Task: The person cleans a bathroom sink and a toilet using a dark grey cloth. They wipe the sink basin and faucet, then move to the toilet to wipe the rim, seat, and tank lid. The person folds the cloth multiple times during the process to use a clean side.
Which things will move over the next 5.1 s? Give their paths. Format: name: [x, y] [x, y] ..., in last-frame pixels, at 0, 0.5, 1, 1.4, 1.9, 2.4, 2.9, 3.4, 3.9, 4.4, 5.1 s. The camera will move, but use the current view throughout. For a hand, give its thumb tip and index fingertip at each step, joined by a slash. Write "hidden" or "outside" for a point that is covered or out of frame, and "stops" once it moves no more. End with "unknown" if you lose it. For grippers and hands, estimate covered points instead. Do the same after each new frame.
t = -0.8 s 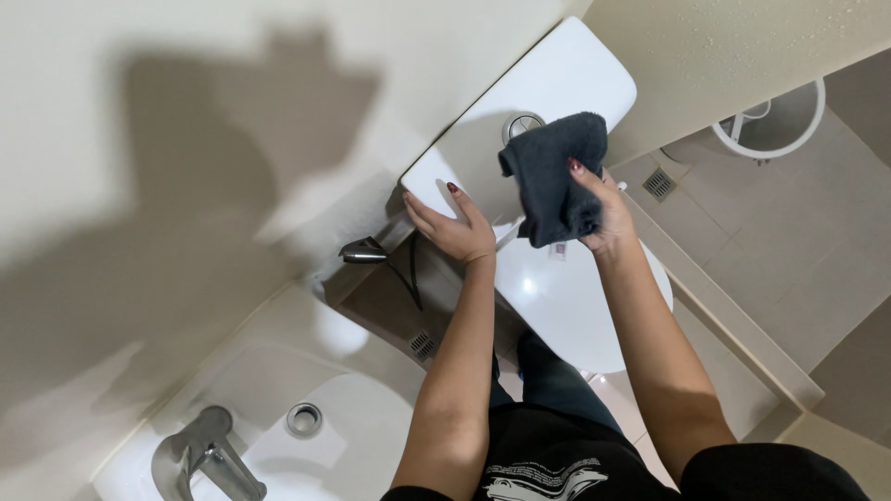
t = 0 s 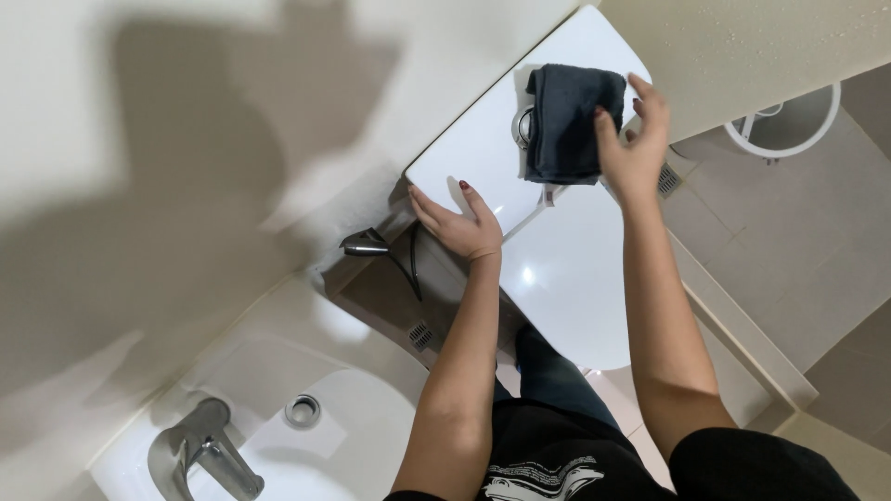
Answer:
dark grey cloth: [572, 122] [545, 126] [550, 94] [574, 106] [630, 58] [618, 91] [598, 39] [502, 133] [453, 216] [444, 205] [531, 211]
left hand: [462, 182]/[408, 187] [465, 187]/[410, 187] [460, 180]/[409, 183] [456, 180]/[409, 182] [458, 180]/[410, 181] [461, 179]/[407, 182] [459, 185]/[406, 186] [452, 192]/[408, 188] [411, 287]/[405, 263] [421, 298]/[416, 277] [412, 185]/[389, 202]
right hand: [596, 119]/[634, 76] [523, 149]/[533, 109] [520, 111]/[537, 70] [556, 119]/[569, 81] [651, 24]/[646, 42] [602, 105]/[624, 74] [558, 43]/[572, 36] [479, 164]/[477, 143] [462, 266]/[445, 260] [437, 246]/[415, 233] [528, 210]/[545, 201]

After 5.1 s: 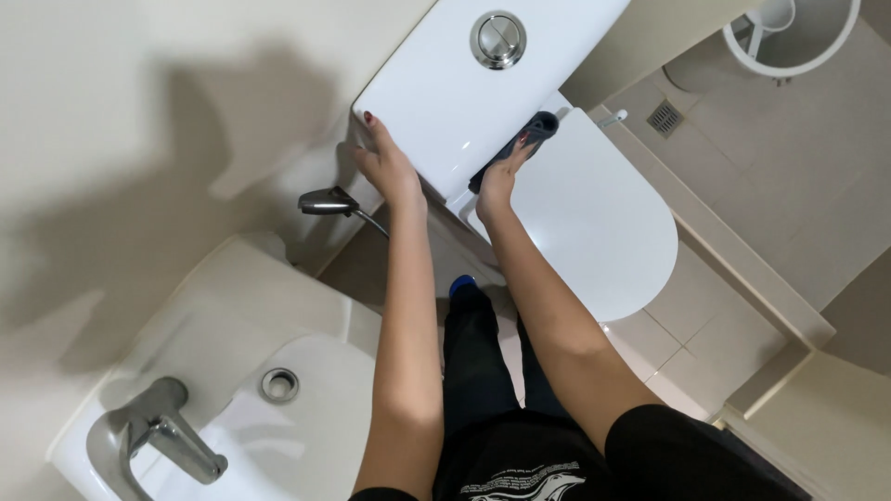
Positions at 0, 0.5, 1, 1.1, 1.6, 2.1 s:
dark grey cloth: [517, 149] [485, 189] [517, 152] [514, 156] [517, 145] [545, 125]
left hand: [372, 121]/[353, 148] [399, 106]/[355, 130] [401, 99]/[387, 111] [402, 97]/[388, 110] [409, 90]/[394, 99] [408, 96]/[395, 110]
right hand: [512, 147]/[531, 137] [485, 188]/[475, 188] [514, 144]/[497, 150] [514, 146]/[487, 149] [525, 152]/[526, 136] [550, 115]/[529, 118]

